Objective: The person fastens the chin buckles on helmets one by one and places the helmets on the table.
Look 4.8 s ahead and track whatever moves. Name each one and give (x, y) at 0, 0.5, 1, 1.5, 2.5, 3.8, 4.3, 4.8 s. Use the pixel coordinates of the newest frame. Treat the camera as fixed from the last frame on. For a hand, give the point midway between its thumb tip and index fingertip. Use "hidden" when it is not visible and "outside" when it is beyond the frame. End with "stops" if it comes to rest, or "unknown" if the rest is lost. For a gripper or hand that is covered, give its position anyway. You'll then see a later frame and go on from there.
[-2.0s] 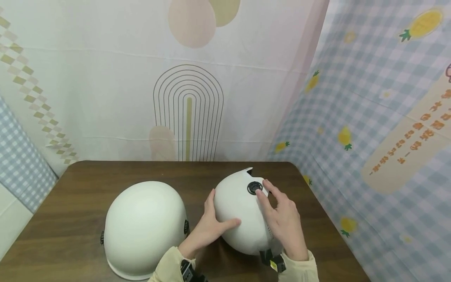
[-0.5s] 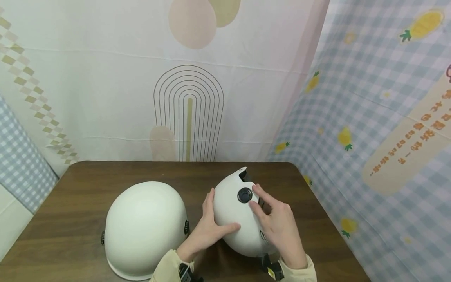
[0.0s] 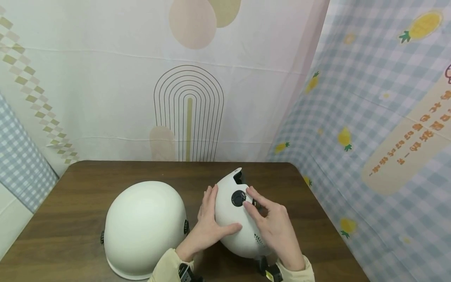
right hand: (246, 195) (243, 198) (267, 193) (267, 205) (267, 208) (276, 201) (282, 199) (302, 193)

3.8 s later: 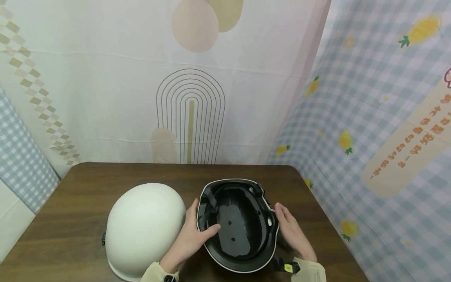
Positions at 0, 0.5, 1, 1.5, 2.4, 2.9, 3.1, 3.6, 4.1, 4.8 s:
white helmet with chin strap: (238, 225) (240, 225) (239, 224) (238, 225) (239, 232) (239, 232) (244, 229) stops
left hand: (210, 208) (216, 205) (212, 213) (212, 213) (212, 215) (211, 214) (217, 209) (217, 208) (212, 198) (210, 197)
right hand: (278, 203) (283, 201) (303, 196) (290, 206) (339, 208) (371, 217) (366, 210) (291, 200) (247, 212) (228, 226)

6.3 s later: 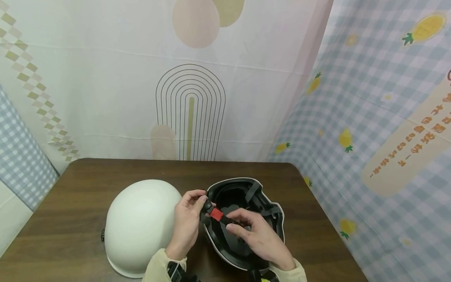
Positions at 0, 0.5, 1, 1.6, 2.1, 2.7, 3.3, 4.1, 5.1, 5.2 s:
left hand: (207, 194) (212, 195) (216, 199) (222, 202) (226, 209) (229, 211) (231, 212) (215, 206) (213, 208) (212, 207)
right hand: (228, 222) (228, 217) (232, 209) (234, 206) (234, 210) (235, 210) (233, 209) (241, 208) (236, 219) (228, 224)

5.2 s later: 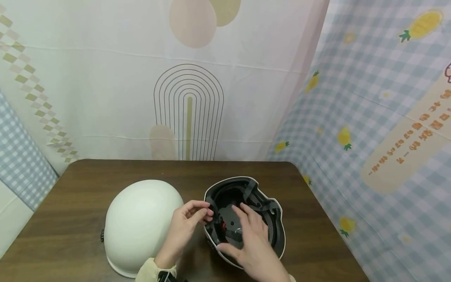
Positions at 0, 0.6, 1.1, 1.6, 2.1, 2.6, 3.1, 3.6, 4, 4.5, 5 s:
white helmet with chin strap: (244, 224) (243, 224) (243, 224) (244, 224) (242, 222) (239, 221) (236, 220) stops
left hand: (210, 207) (200, 199) (203, 200) (204, 202) (202, 201) stops
right hand: (227, 223) (210, 231) (208, 228) (208, 228) (208, 223) (209, 220) (210, 217) (215, 210) (213, 213) (215, 214) (217, 212)

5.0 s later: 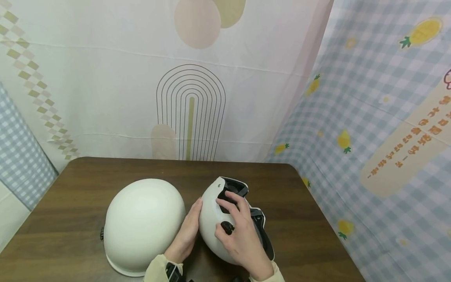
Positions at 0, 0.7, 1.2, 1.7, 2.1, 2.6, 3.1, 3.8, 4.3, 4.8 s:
white helmet with chin strap: (235, 221) (231, 221) (231, 220) (230, 219) (231, 218) (234, 217) (236, 216) (237, 213) (239, 211) (240, 210)
left hand: (204, 197) (204, 197) (204, 197) (205, 197) (205, 197) (207, 198) (210, 199) (213, 199) (217, 200) (218, 201)
right hand: (219, 212) (229, 203) (233, 200) (234, 197) (236, 194) (243, 190) (247, 185) (246, 183) (251, 179) (253, 178)

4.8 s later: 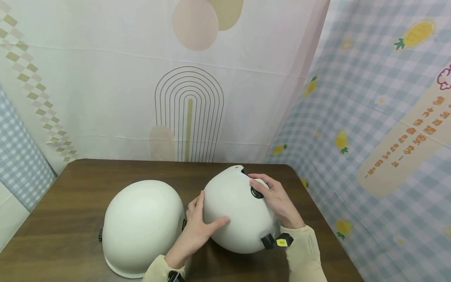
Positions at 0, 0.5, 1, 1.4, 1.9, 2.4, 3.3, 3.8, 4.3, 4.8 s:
right hand: (251, 178) (251, 176) (253, 177) (254, 178) (253, 177) (253, 175) (257, 178) (261, 179) (263, 180) (267, 180)

